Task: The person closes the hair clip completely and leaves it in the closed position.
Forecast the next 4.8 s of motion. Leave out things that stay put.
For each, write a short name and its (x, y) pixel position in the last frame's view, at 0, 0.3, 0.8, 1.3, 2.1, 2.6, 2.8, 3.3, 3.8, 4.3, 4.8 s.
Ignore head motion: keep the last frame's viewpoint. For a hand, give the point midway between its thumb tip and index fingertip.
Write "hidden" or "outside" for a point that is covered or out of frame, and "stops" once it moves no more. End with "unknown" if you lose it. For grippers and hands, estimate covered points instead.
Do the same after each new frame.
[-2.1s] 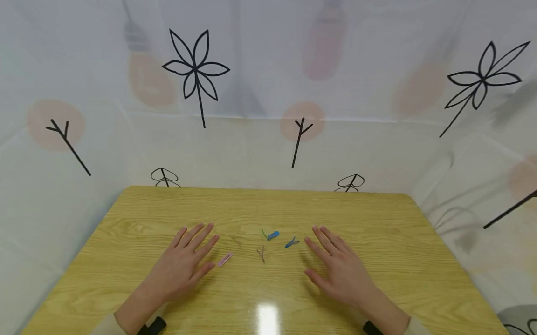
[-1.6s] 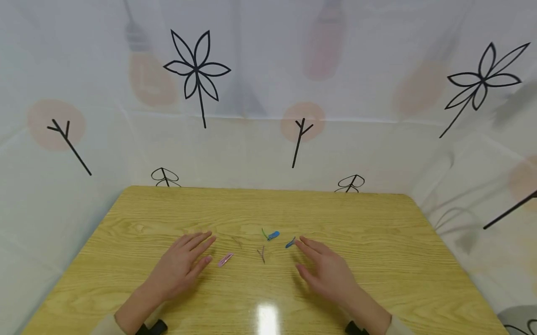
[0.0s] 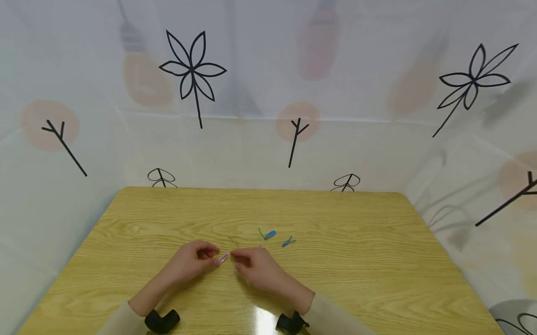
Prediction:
pink snap hair clip: (224, 258) (224, 257) (224, 258) (224, 258) (228, 257) (231, 255) (232, 254) (233, 256) (241, 255) (244, 254) (247, 253)
left hand: (227, 258) (228, 260) (227, 263) (227, 263) (230, 260) (235, 258) (237, 257) (242, 258) (248, 258) (249, 257) (252, 255)
right hand: (239, 261) (238, 260) (237, 260) (237, 261) (239, 256) (241, 255) (242, 255) (251, 249) (253, 250) (256, 252) (258, 252)

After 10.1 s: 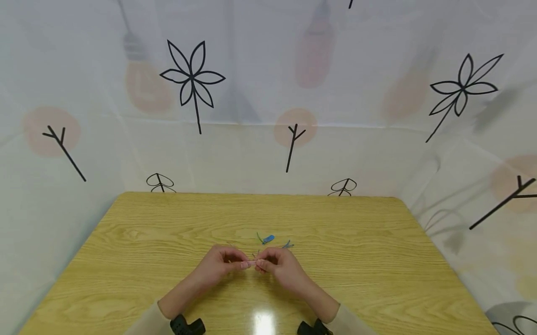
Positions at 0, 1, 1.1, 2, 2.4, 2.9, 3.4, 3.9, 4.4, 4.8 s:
right hand: (262, 265) (267, 276) (267, 277) (269, 273) (270, 270) (268, 265) (268, 266) (269, 263) (268, 259) (269, 258)

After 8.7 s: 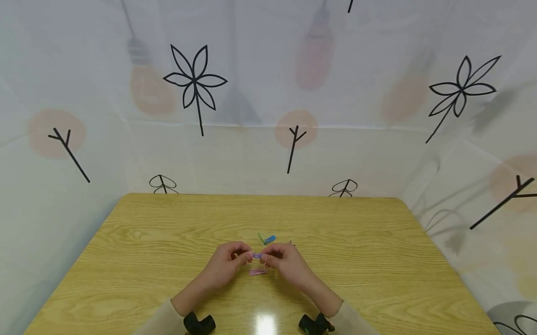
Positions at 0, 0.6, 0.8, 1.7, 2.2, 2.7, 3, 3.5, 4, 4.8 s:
purple snap hair clip: (258, 256) (258, 256) (258, 256) (260, 264) stops
left hand: (260, 256) (260, 258) (261, 259) (262, 266) (261, 266) (259, 267) (260, 267) (262, 265) (271, 255) (290, 251)
right hand: (267, 259) (268, 257) (267, 257) (270, 263) (270, 264) (269, 266) (268, 266) (272, 262) (283, 247) (299, 242)

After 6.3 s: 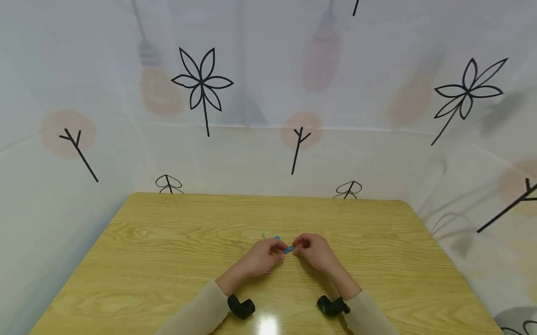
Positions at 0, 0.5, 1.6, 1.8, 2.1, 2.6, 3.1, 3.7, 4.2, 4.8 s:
blue snap hair clip: (289, 249) (286, 249) (284, 249) (284, 249) (280, 246) (277, 245) (276, 246) (275, 247) (275, 250) (274, 253)
left hand: (294, 254) (294, 253) (288, 250) (286, 249) (284, 247) (281, 248) (280, 249) (279, 251) (279, 255) (278, 258)
right hand: (301, 250) (298, 248) (293, 249) (291, 248) (287, 247) (289, 247) (288, 246) (287, 251) (288, 254) (286, 256)

